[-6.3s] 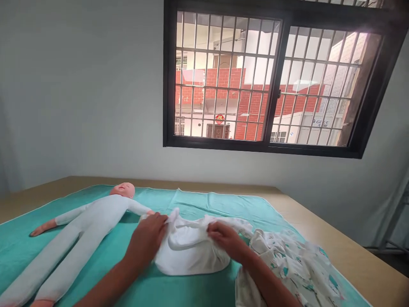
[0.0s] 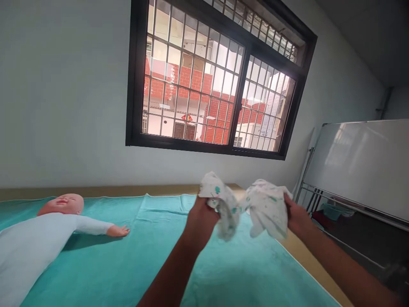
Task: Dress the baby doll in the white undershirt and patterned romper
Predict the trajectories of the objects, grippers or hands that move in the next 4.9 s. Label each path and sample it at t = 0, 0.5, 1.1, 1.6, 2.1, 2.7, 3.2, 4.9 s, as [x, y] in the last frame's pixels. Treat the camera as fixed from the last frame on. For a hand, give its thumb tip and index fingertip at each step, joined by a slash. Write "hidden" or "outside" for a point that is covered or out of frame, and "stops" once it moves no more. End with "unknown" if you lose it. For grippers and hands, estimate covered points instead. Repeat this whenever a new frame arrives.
white baby shirt with teal print: [266, 208] [255, 206] [161, 260] [163, 263] [173, 236] [171, 263] [174, 254] [176, 269]
right hand: [281, 194]/[275, 192] [269, 185]/[255, 185] [184, 236]/[185, 228] [180, 246]/[177, 246] unknown

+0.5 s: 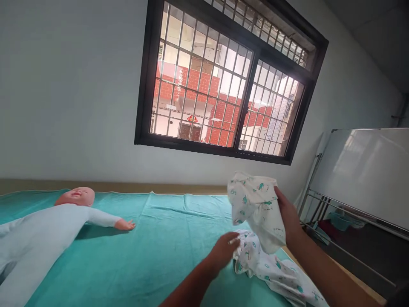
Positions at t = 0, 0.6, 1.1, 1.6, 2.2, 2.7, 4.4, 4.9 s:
white baby shirt with teal print: [257, 209] [164, 254] [165, 258] [176, 233] [172, 259] [176, 250] [177, 265] [174, 253]
left hand: [242, 242]/[240, 237] [152, 230]/[161, 225] [162, 247]/[159, 227] [122, 223]/[124, 216] [162, 271]/[159, 269] [167, 272]/[165, 278] [147, 251]/[140, 258] [118, 230]/[123, 239]
right hand: [272, 190]/[258, 188] [186, 234]/[187, 226] [182, 243]/[179, 242] unknown

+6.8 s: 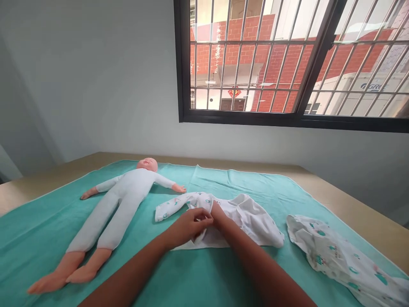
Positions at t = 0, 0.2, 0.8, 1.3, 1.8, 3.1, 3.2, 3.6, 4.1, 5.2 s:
white baby shirt with teal print: [227, 222] [224, 222] [227, 221] [226, 221] [224, 220] [220, 221] [220, 220] [219, 225] [220, 234] [220, 230]
left hand: [210, 217]/[210, 223] [189, 197]/[190, 198] [172, 194]/[170, 197] [175, 197]/[172, 190] [196, 211]/[190, 214] [219, 256]/[217, 243] [219, 256]/[218, 247] [205, 253]/[206, 257] [219, 243]/[202, 246] [204, 195]/[204, 193]

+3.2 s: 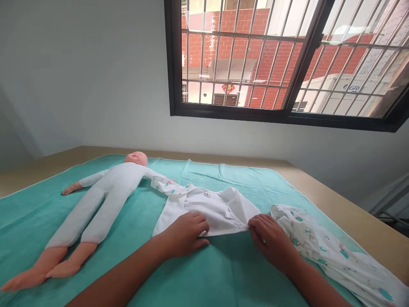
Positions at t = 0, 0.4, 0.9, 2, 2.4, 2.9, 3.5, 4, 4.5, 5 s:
white baby shirt with teal print: [208, 211] [208, 215] [209, 224] [209, 221] [208, 219] [205, 218] [208, 217] stops
left hand: [207, 244]/[206, 236] [193, 242]/[194, 245] [206, 232]/[190, 236] [194, 189]/[195, 187] [191, 180]/[191, 183] [191, 181]/[192, 181] [206, 198]/[208, 190] [197, 213]/[201, 203] [198, 215]/[202, 203] [194, 211]/[196, 205]
right hand: [251, 230]/[247, 231] [251, 236]/[246, 241] [259, 224]/[252, 214] [239, 196]/[234, 190] [242, 191]/[239, 190] [235, 189]/[231, 188] [220, 198]/[216, 191] [236, 191]/[236, 198] [250, 210]/[261, 218] [251, 206]/[260, 216]

